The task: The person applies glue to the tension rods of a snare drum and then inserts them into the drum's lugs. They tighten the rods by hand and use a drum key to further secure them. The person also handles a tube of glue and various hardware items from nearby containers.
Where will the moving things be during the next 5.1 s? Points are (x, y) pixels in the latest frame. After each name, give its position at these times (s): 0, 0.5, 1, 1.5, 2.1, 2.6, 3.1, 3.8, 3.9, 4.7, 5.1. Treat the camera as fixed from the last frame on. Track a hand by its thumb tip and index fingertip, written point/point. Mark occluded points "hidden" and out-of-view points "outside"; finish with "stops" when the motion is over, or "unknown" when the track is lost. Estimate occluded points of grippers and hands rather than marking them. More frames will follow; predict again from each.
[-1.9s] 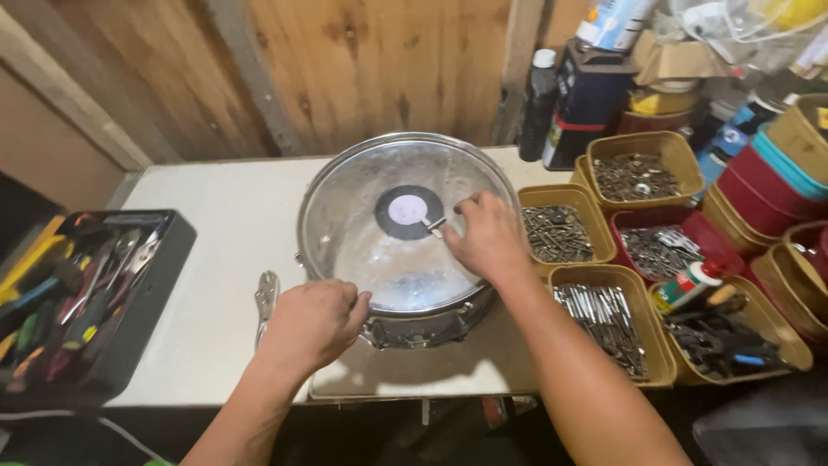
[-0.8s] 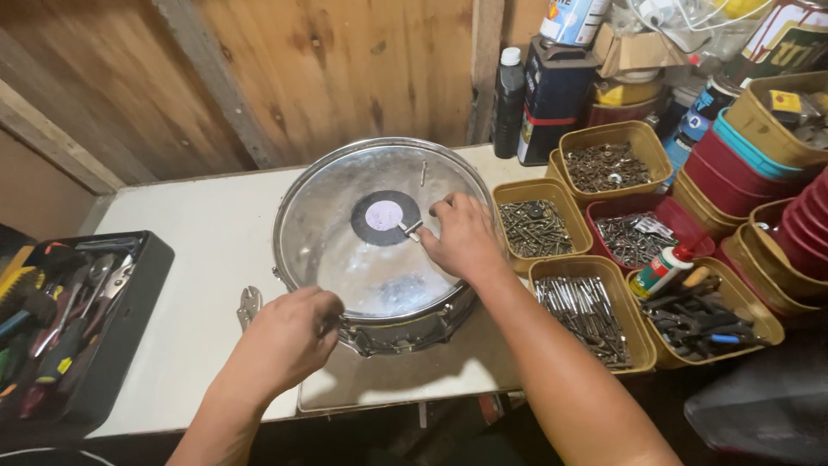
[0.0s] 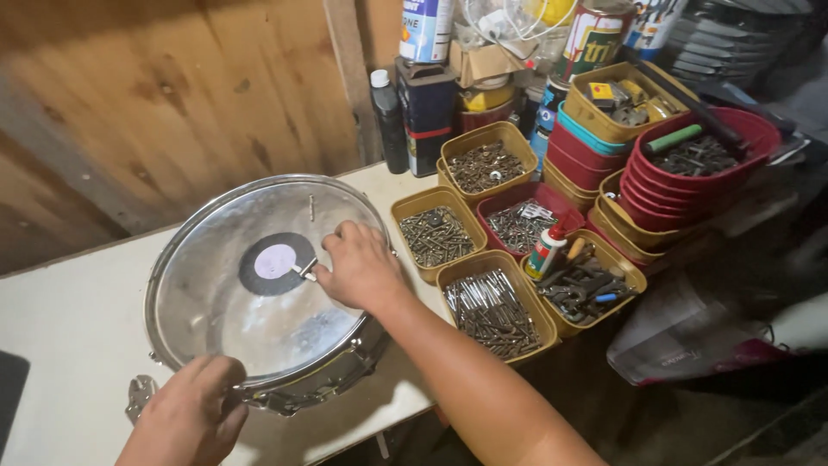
long metal tension rod: hidden (217, 336) (213, 340) (232, 307) (263, 304) (263, 318) (236, 293) (252, 296) stops
left hand: (243, 407)/(235, 390) (230, 376)/(221, 354) (173, 324)/(168, 330) (202, 320)/(200, 319) (222, 316)/(222, 311) (223, 322)/(221, 317) (201, 313)/(201, 312) (213, 314)/(213, 309) stops
right hand: (314, 267)/(329, 248) (315, 267)/(330, 247) (317, 267)/(331, 249) (323, 258)/(328, 242) (323, 259)/(331, 242) (353, 244)/(351, 226) (461, 330)/(461, 318) (410, 435)/(410, 423) (445, 395)/(441, 388) (509, 305)/(505, 293) (507, 297)/(503, 282)

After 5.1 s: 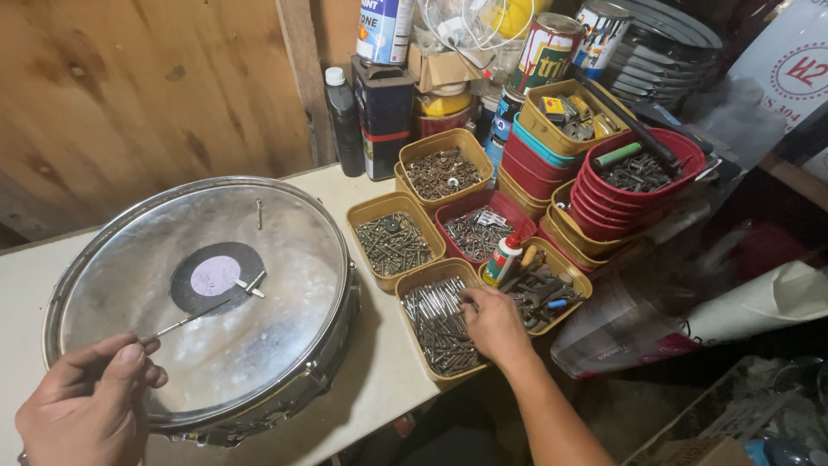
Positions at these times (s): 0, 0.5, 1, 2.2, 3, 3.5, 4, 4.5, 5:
long metal tension rod: (185, 321) (188, 319) (189, 321) (200, 326) stops
tan tub of rusty screws and washers: (444, 170) (444, 170) (444, 170) (444, 170) (443, 166) (436, 205) (432, 238) stops
left hand: (134, 339)/(131, 339) (135, 339)/(129, 341) (134, 341)/(130, 344) (148, 345)/(148, 342) (157, 345)/(160, 341) (158, 340)/(161, 338) (157, 337)/(160, 337) (148, 342)/(148, 341) (146, 344)/(147, 342)
right hand: (465, 307)/(461, 292) (508, 296)/(508, 283) (507, 301)/(506, 291) (419, 260)/(421, 250) (432, 184)/(444, 184) (446, 245)/(445, 253) (438, 297)/(445, 285) (432, 312)/(441, 287) (434, 314)/(441, 285)

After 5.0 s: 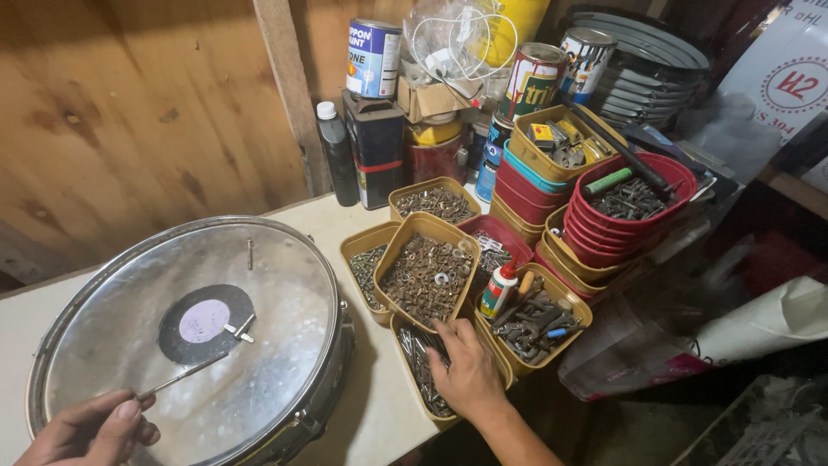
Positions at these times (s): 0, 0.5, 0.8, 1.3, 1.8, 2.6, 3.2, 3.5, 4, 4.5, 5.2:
long metal tension rod: (186, 374) (187, 375) (186, 375) (187, 375) (187, 374) (188, 375) (186, 376) (184, 377) (347, 389) (374, 385) (381, 390)
small metal washer: hidden hidden hidden hidden hidden hidden hidden (428, 270) (419, 357) (413, 372) (406, 385)
left hand: (129, 400)/(131, 396) (130, 401)/(132, 397) (130, 399)/(132, 397) (129, 401)/(132, 397) (133, 402)/(131, 398) (131, 394)/(137, 398) (133, 396)/(131, 392) (132, 399)/(128, 393) (308, 408)/(309, 400) (334, 405)/(332, 394) (345, 403)/(346, 395)
right hand: (429, 352)/(435, 320) (429, 354)/(436, 320) (430, 353)/(435, 320) (429, 354)/(437, 320) (429, 353)/(436, 319) (425, 310)/(430, 297) (410, 294)/(410, 286) (423, 279)/(427, 276) (423, 368)/(426, 326) (415, 385)/(420, 331) (404, 398)/(405, 326)

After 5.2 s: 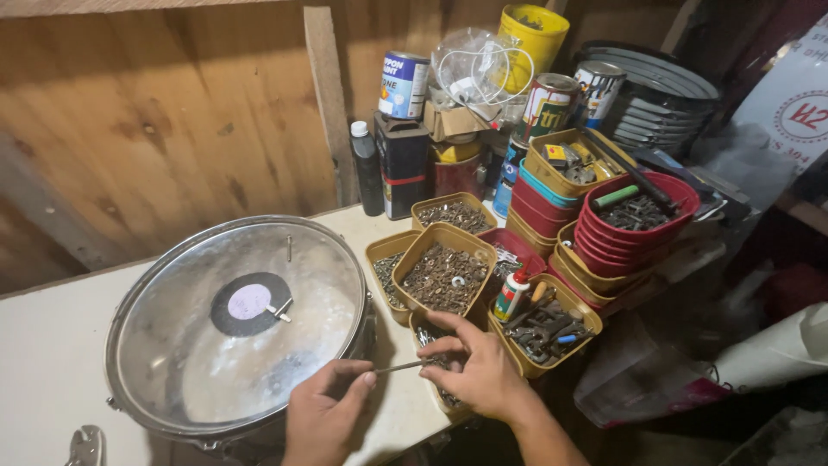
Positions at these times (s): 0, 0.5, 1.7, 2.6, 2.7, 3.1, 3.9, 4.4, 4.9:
long metal tension rod: (402, 368) (420, 394) (360, 399) (326, 388) (327, 388) (328, 389) (327, 385) (325, 380) (378, 344)
small metal washer: (424, 364) (406, 396) hidden hidden hidden hidden hidden hidden hidden
small shiny washer: hidden hidden hidden hidden hidden hidden hidden (443, 256) (419, 339)
left hand: (370, 376)/(371, 370) (402, 399)/(406, 392) (355, 395)/(353, 391) (299, 379)/(300, 375) (300, 379)/(301, 377) (300, 381)/(302, 381) (299, 377)/(301, 375) (297, 376)/(300, 372) (345, 355)/(344, 345)
right hand: (423, 374)/(426, 312) (402, 402)/(396, 357) (390, 409)/(397, 373) (434, 267)/(425, 261) (436, 275)/(424, 267) (443, 276)/(442, 264) (421, 280)/(429, 268) (442, 260)/(446, 256) (430, 341)/(428, 318)

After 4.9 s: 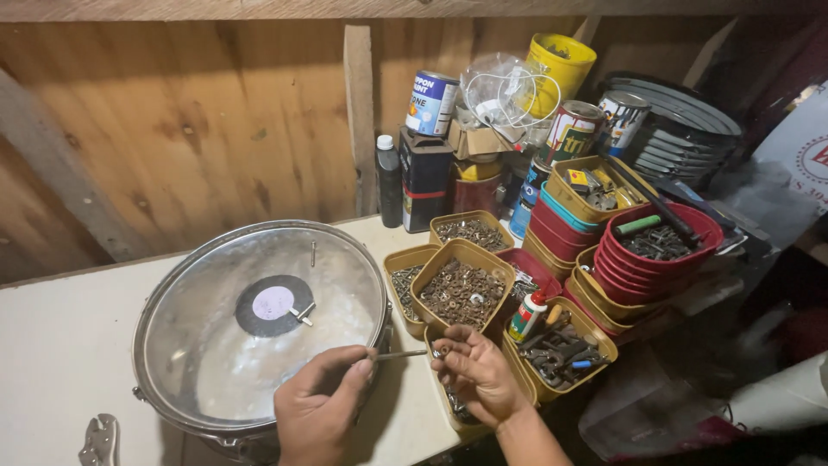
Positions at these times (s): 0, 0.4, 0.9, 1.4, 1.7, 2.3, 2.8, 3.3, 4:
long metal tension rod: (400, 355) (407, 361) (400, 365) (307, 359) (312, 366) (315, 370) stops
small shiny washer: (437, 353) (432, 361) (426, 364) (474, 295) hidden hidden hidden hidden hidden
left hand: (368, 363)/(367, 354) (376, 369)/(374, 358) (370, 373)/(368, 361) (272, 364)/(272, 355) (280, 366)/(281, 363) (283, 370)/(284, 365) stops
right hand: (448, 356)/(447, 333) (435, 365)/(436, 342) (430, 367)/(433, 342) (477, 302)/(473, 284) (444, 286)/(440, 266) (476, 279)/(461, 267) (492, 276)/(471, 264) (475, 288)/(456, 276) (501, 244)/(490, 231)

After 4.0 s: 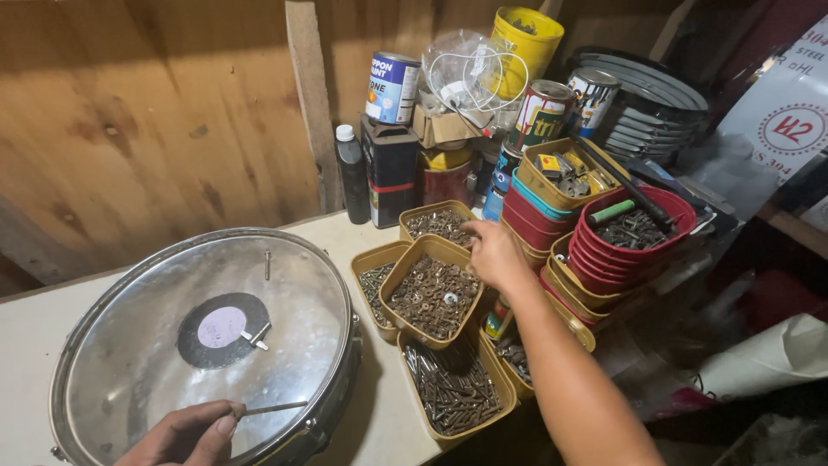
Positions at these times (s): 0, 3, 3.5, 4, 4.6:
right hand: (473, 244)/(460, 229) (376, 324)/(404, 304) (393, 295)/(414, 290) (418, 298)/(424, 306) (431, 280)/(440, 275)

